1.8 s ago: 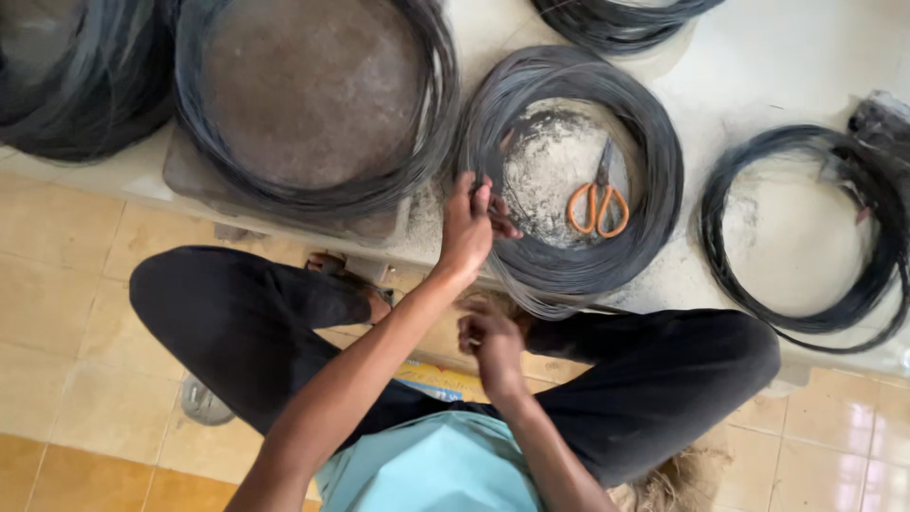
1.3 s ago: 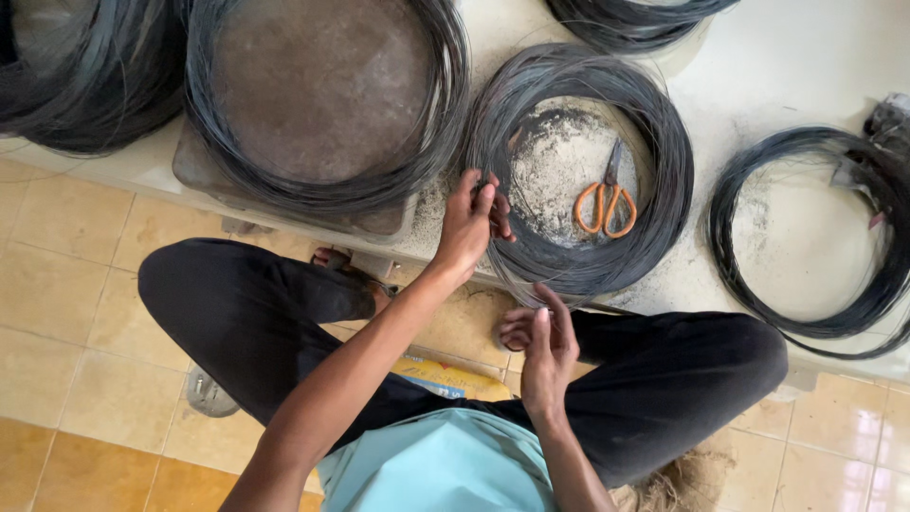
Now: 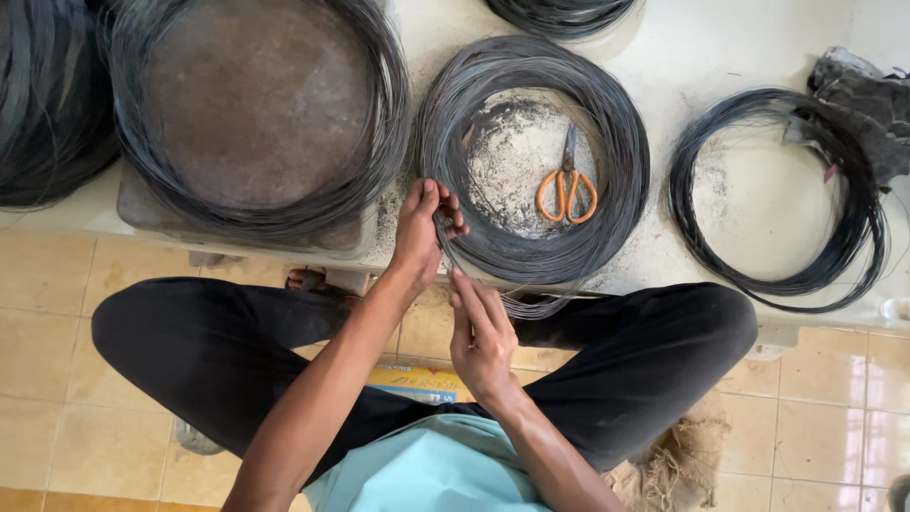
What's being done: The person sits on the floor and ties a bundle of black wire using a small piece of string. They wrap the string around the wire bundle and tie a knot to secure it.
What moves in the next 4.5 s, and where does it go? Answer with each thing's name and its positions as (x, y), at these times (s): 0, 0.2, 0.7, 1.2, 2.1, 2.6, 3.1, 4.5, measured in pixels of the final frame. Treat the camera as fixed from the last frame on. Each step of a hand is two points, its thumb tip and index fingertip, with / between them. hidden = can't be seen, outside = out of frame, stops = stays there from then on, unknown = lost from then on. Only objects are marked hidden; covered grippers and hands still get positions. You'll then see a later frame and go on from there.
thin looped bundle of black wire: (455, 260) (457, 258) (456, 257) (540, 317) (504, 310) (505, 313) (505, 321) (589, 319)
left hand: (428, 178)/(442, 192) (430, 179)/(447, 181) (428, 184)/(444, 178) (451, 202)/(466, 188) (448, 186)/(454, 191) (435, 174)/(442, 182) (451, 184)/(457, 189) (492, 225)/(501, 221)
right hand: (459, 294)/(453, 272) (464, 277)/(461, 251) (467, 276)/(465, 261) (458, 267)/(450, 257) (556, 249)/(557, 249) (569, 297)/(584, 286) (585, 280)/(592, 269) (477, 289)/(480, 283)

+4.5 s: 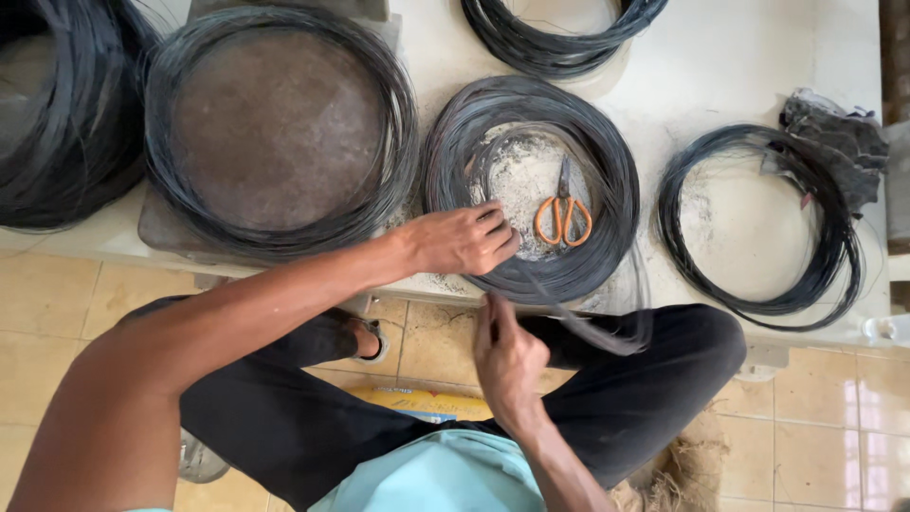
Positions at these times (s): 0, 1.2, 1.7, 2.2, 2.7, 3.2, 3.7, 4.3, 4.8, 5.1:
thin looped bundle of black wire: (590, 331) (551, 354) (548, 334) (559, 338) (551, 347) (571, 347) (553, 347) (534, 348) (552, 344) (560, 336)
left hand: (497, 244)/(506, 240) (473, 281)/(472, 272) (461, 269)/(464, 265) (474, 278)/(478, 266) (465, 298)/(479, 279) (462, 293)/(468, 278) (461, 295)/(470, 279) (462, 290)/(475, 271) (466, 270)/(475, 262) (462, 261)/(471, 254)
right hand: (484, 304)/(487, 298) (489, 306)/(478, 303) (465, 317)/(453, 312) (489, 293)/(532, 270) (472, 304)/(459, 298) (483, 325)/(479, 320) (457, 326)/(460, 321) (471, 307)/(467, 304) (474, 305)/(471, 301) (474, 308)/(473, 282)

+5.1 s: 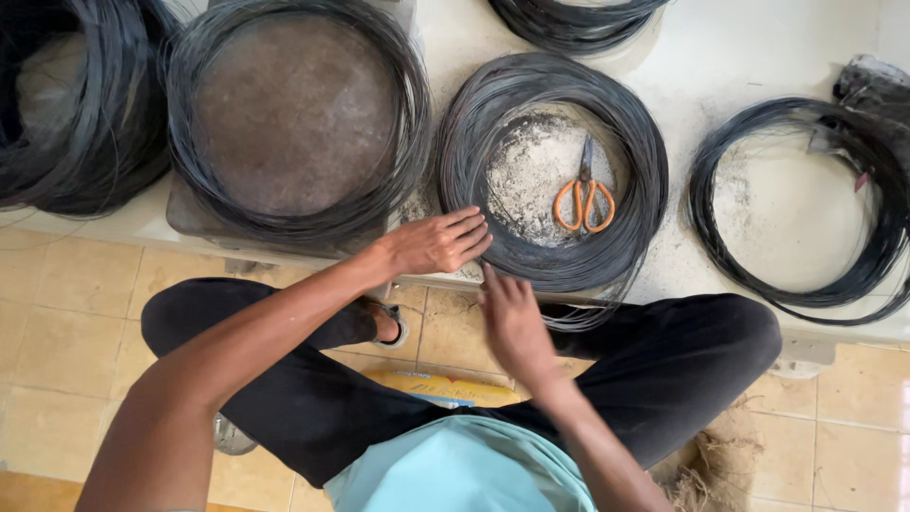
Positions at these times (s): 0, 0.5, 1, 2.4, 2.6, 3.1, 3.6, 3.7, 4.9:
thin looped bundle of black wire: (573, 324) (585, 330) (602, 324) (592, 333) (591, 334) (603, 333) (595, 329) (597, 321) (578, 328)
left hand: (474, 247)/(483, 239) (481, 273)/(488, 251) (478, 266)/(483, 257) (477, 266)/(479, 261) (477, 267)/(479, 264) (471, 271)/(472, 266) (477, 261)/(481, 254) (480, 258)/(487, 251) (473, 260)/(475, 255)
right hand: (484, 295)/(484, 268) (467, 293)/(501, 265) (476, 300)/(485, 286) (485, 296)/(492, 282) (482, 304)/(484, 305) (491, 294)/(491, 288) (485, 312)/(494, 288) (480, 313)/(498, 284) (611, 257)/(668, 251)

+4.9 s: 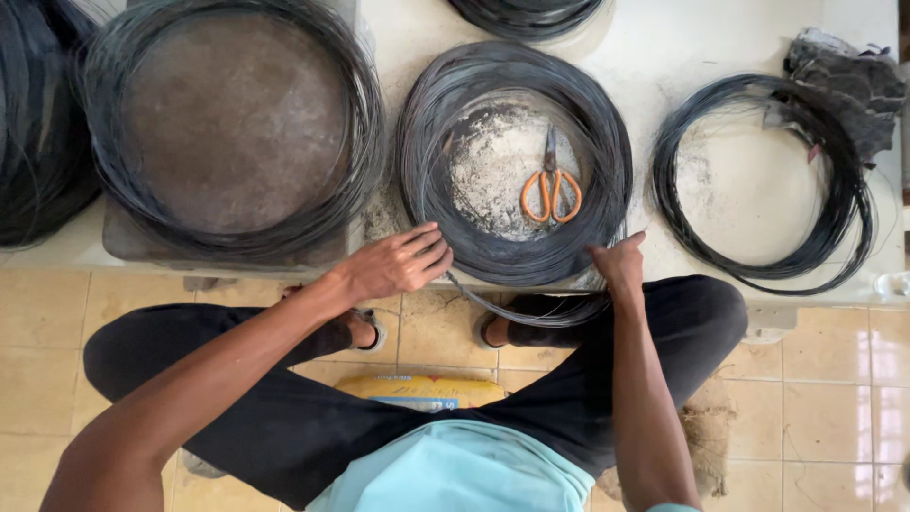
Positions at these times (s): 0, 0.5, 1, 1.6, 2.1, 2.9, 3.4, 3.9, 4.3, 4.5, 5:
thin looped bundle of black wire: (555, 320) (575, 319) (782, 160) (668, 153) (651, 158) (660, 204) (651, 229) (668, 257) (664, 250) (657, 245) (657, 246)
left hand: (443, 262)/(445, 257) (434, 263)/(435, 258) (435, 132)/(435, 131) (613, 224)/(607, 226) (598, 220)/(605, 222) (588, 262)/(602, 254) (561, 290)/(574, 292) (518, 275)/(532, 283) (546, 301)/(544, 305) (544, 290)/(549, 297) (551, 289)/(557, 294)
right hand: (583, 244)/(637, 235) (662, 232)/(661, 226) (729, 232)/(710, 228) (592, 237)/(595, 228) (647, 225)/(641, 213) (639, 243)/(634, 235) (610, 278)/(608, 269) (580, 291)/(568, 296) (553, 287)/(544, 296) (554, 298)/(550, 295) (556, 331)/(571, 298)

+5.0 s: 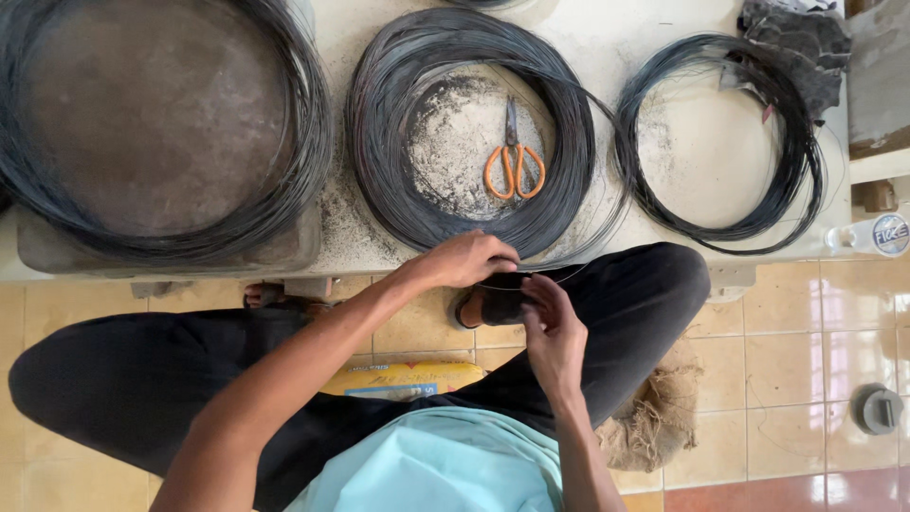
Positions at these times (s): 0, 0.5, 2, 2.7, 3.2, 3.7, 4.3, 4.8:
left hand: (517, 268)/(523, 273) (512, 262)/(522, 261) (497, 242)/(517, 234) (515, 251)/(530, 248) (511, 275)/(509, 269) (503, 264)/(520, 260) (516, 261)/(524, 249) (506, 278)/(519, 251)
right hand: (524, 310)/(536, 275) (525, 303)/(520, 290) (540, 257)/(535, 250) (492, 281)/(495, 271) (516, 222)/(515, 229) (514, 237)/(516, 229) (490, 287)/(493, 272) (498, 283)/(510, 261)

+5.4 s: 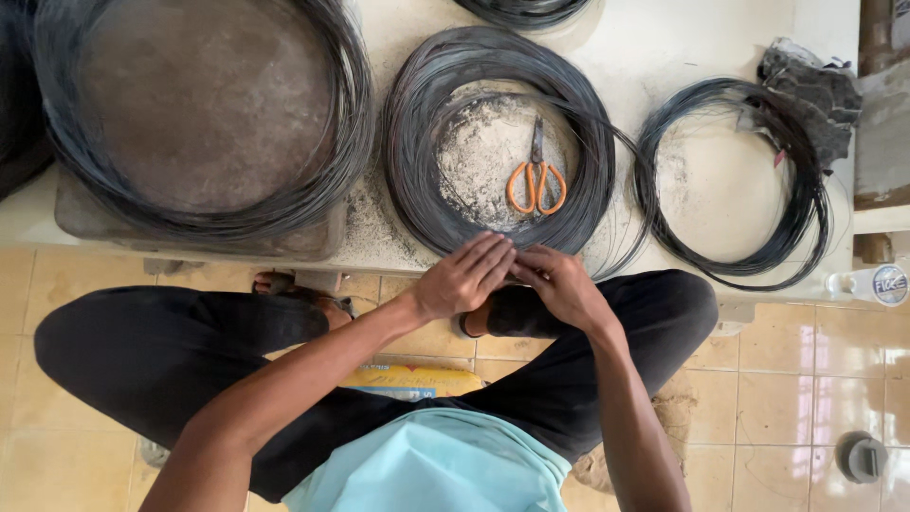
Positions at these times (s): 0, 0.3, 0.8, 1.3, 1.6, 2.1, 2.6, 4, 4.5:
thin looped bundle of black wire: (644, 232) (645, 229) (657, 227) (645, 236) (642, 233) (631, 237) (627, 244) stops
left hand: (508, 279)/(513, 255) (504, 269)/(508, 256) (525, 270)/(526, 264) (516, 283)/(533, 275) (519, 288)/(526, 271) (497, 256)/(477, 258) (498, 293)/(514, 263) (469, 284)/(465, 293) (468, 296)/(487, 280)
right hand: (509, 268)/(502, 262) (516, 271)/(516, 257) (504, 280)/(499, 282) (502, 293)/(491, 299) (535, 282)/(536, 245) (506, 285)/(501, 276) (513, 280)/(510, 276) (472, 302)/(480, 291) (484, 285)/(501, 288)

